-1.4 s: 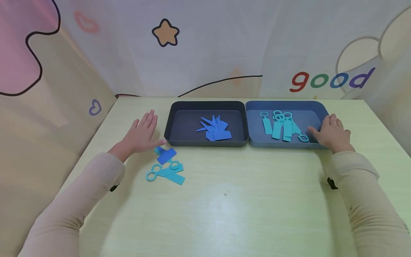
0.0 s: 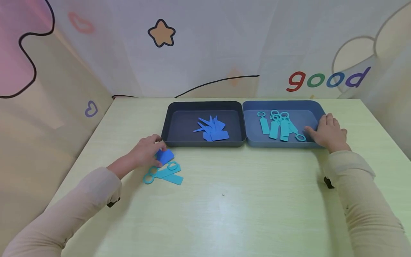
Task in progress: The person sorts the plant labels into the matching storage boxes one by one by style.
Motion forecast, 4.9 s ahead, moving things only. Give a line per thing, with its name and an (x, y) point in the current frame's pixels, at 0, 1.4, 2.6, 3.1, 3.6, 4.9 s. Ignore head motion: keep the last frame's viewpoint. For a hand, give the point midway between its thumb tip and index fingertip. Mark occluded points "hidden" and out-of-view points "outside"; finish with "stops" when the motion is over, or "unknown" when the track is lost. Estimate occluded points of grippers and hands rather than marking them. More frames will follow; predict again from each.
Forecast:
blue T-shaped plant label: (165, 156) (197, 128) (208, 131) stops
left hand: (168, 157) (193, 126) (208, 131) (207, 131) (205, 124) (189, 161)

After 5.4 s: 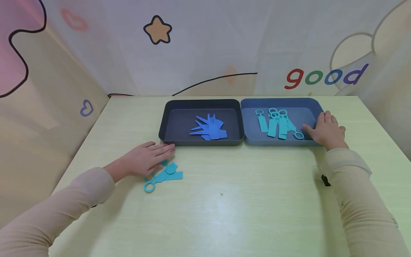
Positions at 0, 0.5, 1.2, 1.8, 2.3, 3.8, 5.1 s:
teal ring-top plant label: (164, 163) (163, 161) (162, 161) (162, 161) (163, 162) (205, 153) (258, 131)
left hand: (172, 157) (167, 158) (166, 158) (164, 159) (163, 159) (207, 149) (254, 128)

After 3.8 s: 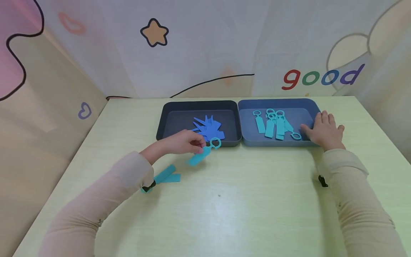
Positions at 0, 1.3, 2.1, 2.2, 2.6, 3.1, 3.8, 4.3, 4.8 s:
teal ring-top plant label: (202, 154) (255, 132) (266, 121) (267, 121) (267, 125) (267, 129) (269, 132) (266, 131) (266, 131)
left hand: (204, 151) (251, 129) (262, 119) (263, 120) (262, 124) (260, 131) (261, 130) (266, 122) (244, 128)

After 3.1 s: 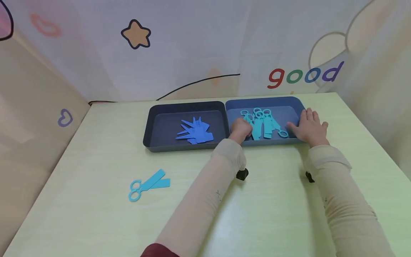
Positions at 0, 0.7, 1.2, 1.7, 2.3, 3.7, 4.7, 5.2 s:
teal ring-top plant label: (150, 182) (150, 182) (150, 182) hidden hidden (151, 181) (153, 184) (183, 165)
left hand: (248, 131) (249, 130) (253, 121) (232, 129) (200, 160) (163, 172) (166, 173) (188, 154)

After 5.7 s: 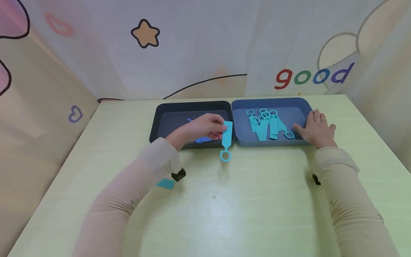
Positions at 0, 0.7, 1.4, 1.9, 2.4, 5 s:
teal ring-top plant label: (227, 138) (258, 117) (263, 126) (262, 129) stops
left hand: (226, 129) (251, 115) (253, 121) (252, 128) (259, 125) (169, 177)

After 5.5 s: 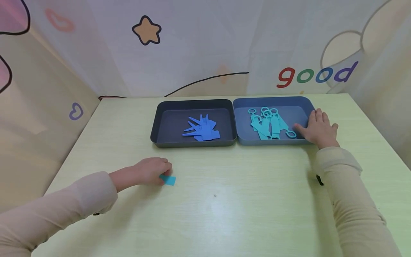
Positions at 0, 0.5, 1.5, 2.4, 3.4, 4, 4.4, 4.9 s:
teal ring-top plant label: (163, 178) (165, 180) (204, 170) (256, 123) (263, 121) (264, 126) stops
left hand: (169, 177) (168, 176) (212, 165) (255, 119) (257, 118) (258, 125) (256, 127) (255, 135)

